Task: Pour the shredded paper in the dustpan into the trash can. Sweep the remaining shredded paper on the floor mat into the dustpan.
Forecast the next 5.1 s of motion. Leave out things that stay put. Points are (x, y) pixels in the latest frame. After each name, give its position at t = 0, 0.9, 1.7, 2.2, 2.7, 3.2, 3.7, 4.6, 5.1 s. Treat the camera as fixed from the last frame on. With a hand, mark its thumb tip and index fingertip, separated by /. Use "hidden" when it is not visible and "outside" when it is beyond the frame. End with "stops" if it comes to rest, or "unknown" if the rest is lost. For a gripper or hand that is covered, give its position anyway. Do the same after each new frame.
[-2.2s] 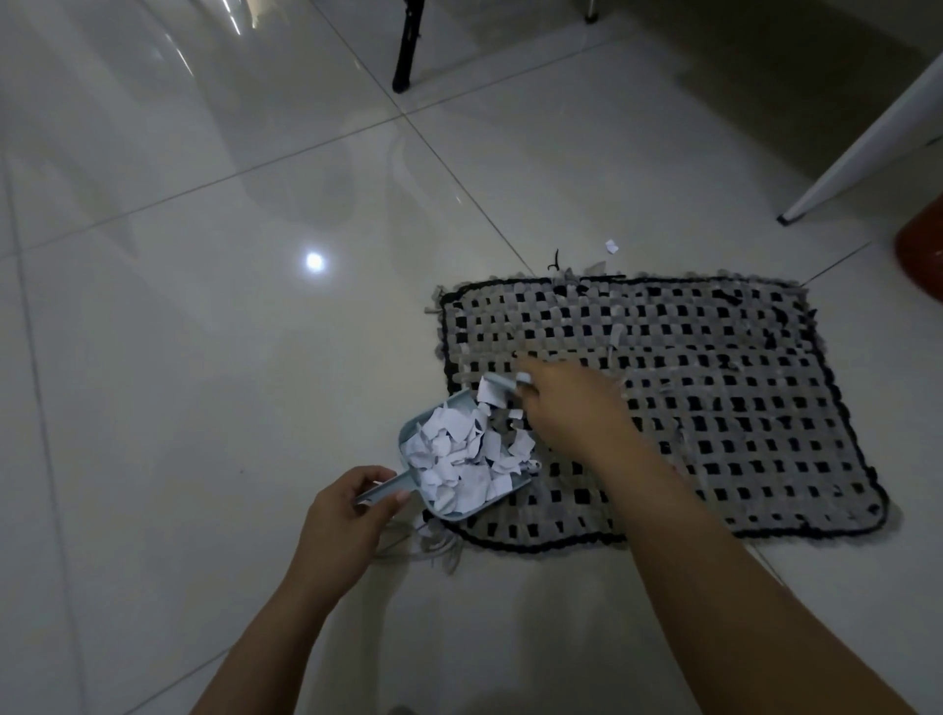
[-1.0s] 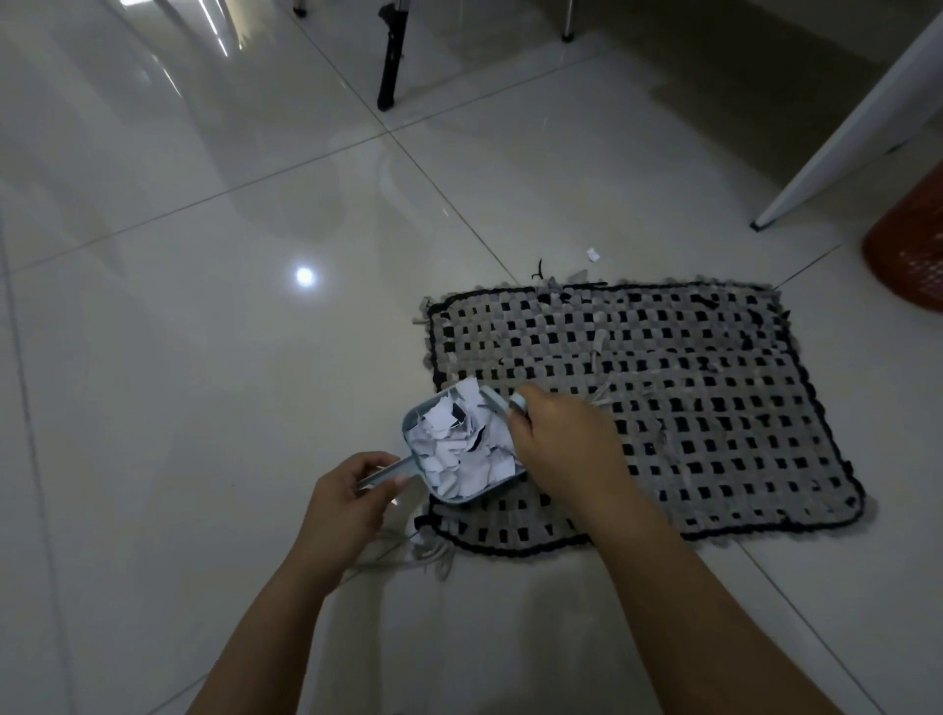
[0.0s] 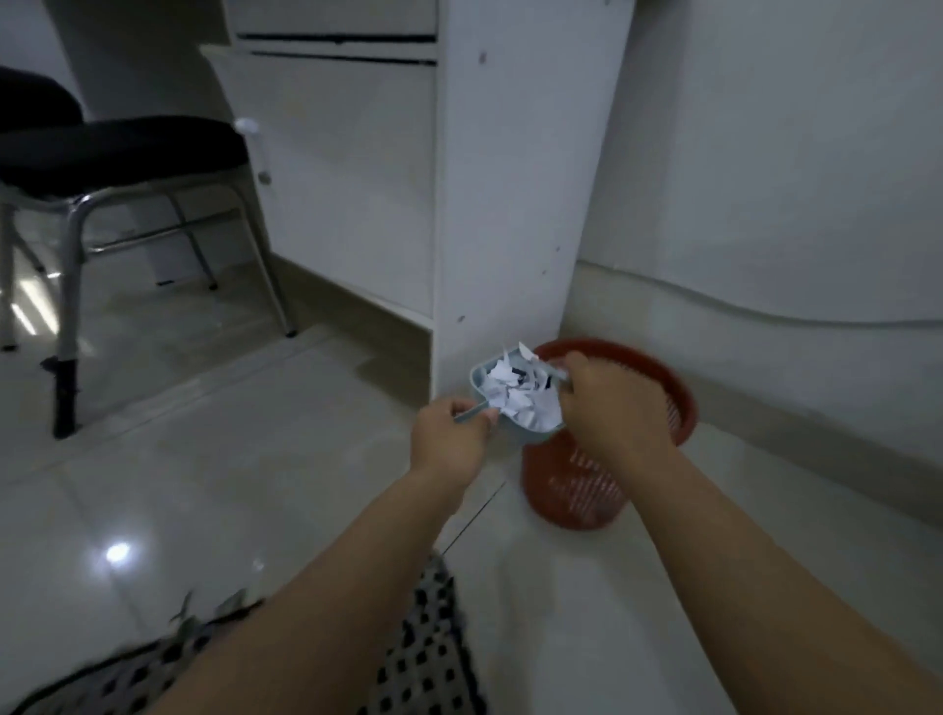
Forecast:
light blue dustpan: (519, 397) (584, 369) (112, 594) (157, 609) (139, 617) (125, 634) (114, 645) (91, 655) (103, 642)
small light blue hand brush: (551, 370) (645, 400) (263, 524) (213, 557) (200, 547) (167, 584) (168, 581) (136, 593) (168, 593)
pile of shredded white paper: (523, 389) (616, 434) hidden hidden hidden hidden hidden hidden hidden
left hand: (503, 404)/(497, 414) (556, 370)/(550, 359) (47, 616)/(43, 616) (101, 629)/(103, 631) (78, 643)/(77, 648) (69, 650)/(60, 655) (54, 661)/(46, 666) (25, 684)/(20, 684) (19, 693)/(23, 687)
right hand: (571, 377)/(569, 366) (663, 408)/(655, 407) (275, 502)/(290, 516) (219, 547)/(234, 551) (214, 523)/(229, 539) (186, 558)/(189, 581) (184, 563)/(196, 586) (174, 566)/(177, 597) (214, 556)/(205, 589)

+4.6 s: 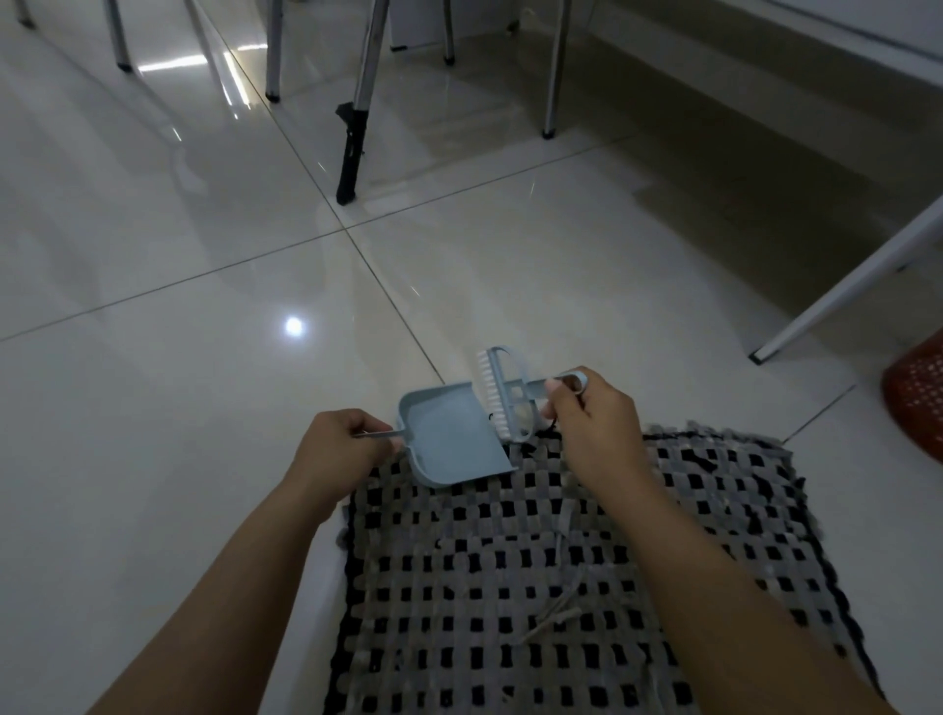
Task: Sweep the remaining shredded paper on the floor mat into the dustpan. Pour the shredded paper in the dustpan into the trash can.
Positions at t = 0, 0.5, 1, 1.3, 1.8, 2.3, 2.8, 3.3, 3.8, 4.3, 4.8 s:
light blue dustpan: (451, 435) (465, 427) (433, 455) (433, 460) (430, 467) (415, 471) (420, 488) (415, 458) (399, 411) (389, 382) (903, 279)
small light blue hand brush: (511, 392) (556, 405) (495, 426) (489, 420) (466, 436) (470, 429) (488, 401) (474, 405) (482, 362) (455, 392) outside
small white paper scrap: (556, 404) (556, 404) (556, 404) (556, 404) (556, 404) (556, 404) (556, 404) (513, 401) (470, 399) (422, 396) hidden
left hand: (401, 441)/(397, 440) (405, 450)/(401, 444) (391, 467)/(379, 471) (387, 479)/(376, 487) (385, 482)/(376, 493) (370, 483)/(357, 498) (375, 509)/(361, 527) (365, 463)/(354, 473) (357, 413)/(349, 414) (335, 407)/(337, 404) (841, 273)/(840, 278)
right hand: (557, 377)/(551, 410) (613, 382)/(601, 416) (522, 417)/(509, 418) (519, 385)/(513, 407) (496, 426)/(489, 424) (511, 423)/(494, 415) (520, 390)/(514, 389) (509, 398)/(500, 394) (511, 349)/(504, 355) (477, 361)/(476, 371) outside

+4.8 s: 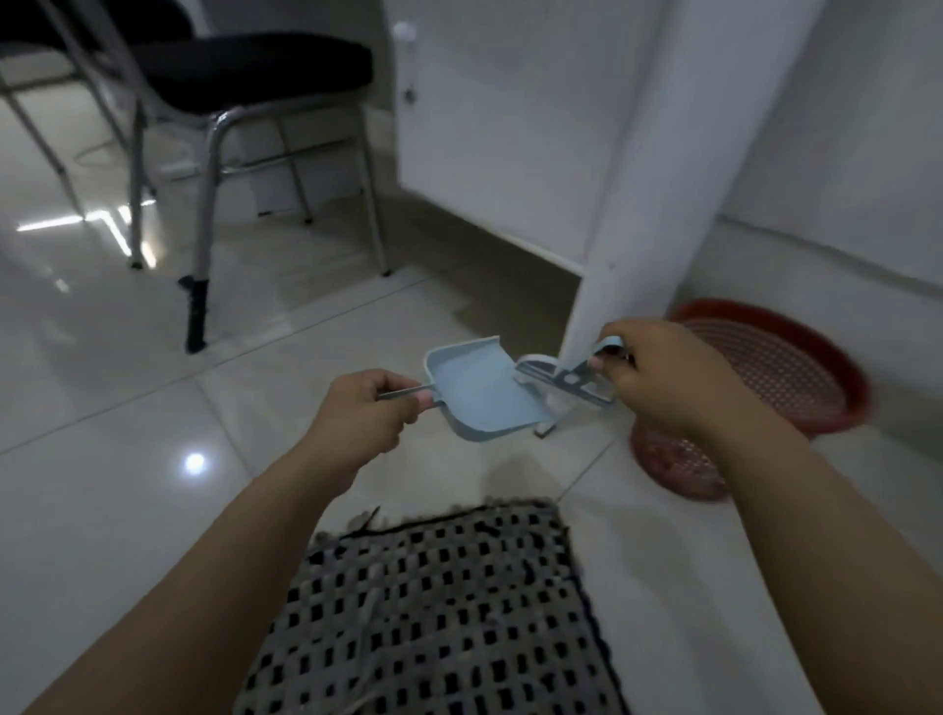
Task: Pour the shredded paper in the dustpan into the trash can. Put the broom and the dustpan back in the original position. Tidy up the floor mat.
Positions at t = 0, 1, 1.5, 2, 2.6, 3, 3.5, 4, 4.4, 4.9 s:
light blue dustpan: (480, 388) (724, 346) (590, 470) (616, 526) (634, 511) stops
small light blue hand brush: (564, 379) (773, 352) (591, 473) (611, 527) (628, 517) stops
grey and black woven floor mat: (427, 634) (427, 634) (427, 634) (427, 634) (427, 634) (427, 634) (427, 634) (385, 692) (381, 630) (364, 545)
left hand: (449, 389)/(445, 392) (717, 393)/(726, 381) (558, 535)/(580, 511) (589, 571)/(610, 555) (617, 569)/(621, 547) (615, 552)/(612, 538) (607, 553)/(586, 532) (437, 615)/(386, 585) (412, 566)/(372, 519) (339, 528)/(348, 495)
right hand: (607, 350)/(609, 359) (829, 380)/(809, 377) (589, 605)/(589, 571) (605, 612)/(591, 563) (630, 565)/(633, 515) (650, 562)/(635, 515) (653, 565)/(634, 510) (462, 654)/(459, 593) (412, 591)/(428, 540) (406, 517)/(430, 481)

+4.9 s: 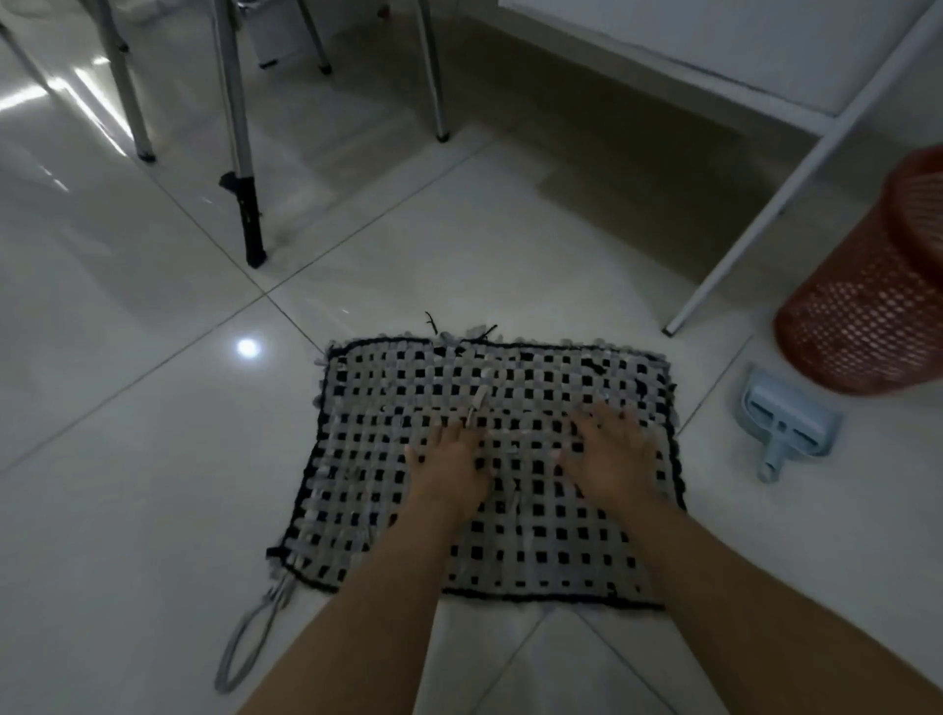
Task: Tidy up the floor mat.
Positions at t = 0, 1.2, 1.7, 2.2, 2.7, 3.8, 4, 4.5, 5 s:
grey and black woven floor mat: (494, 464) (489, 382) (482, 373) (480, 344) (483, 335) (470, 333) stops
left hand: (485, 463)/(481, 425) (467, 367)/(453, 303) (452, 348)/(430, 305) (414, 328)/(388, 291) (415, 321)/(389, 281) (405, 328)/(398, 288) stops
right hand: (554, 449)/(568, 406) (495, 396)/(543, 359) (509, 402)/(566, 395) (489, 395)/(550, 387) (482, 388)/(541, 379) (447, 382)/(508, 367) stops

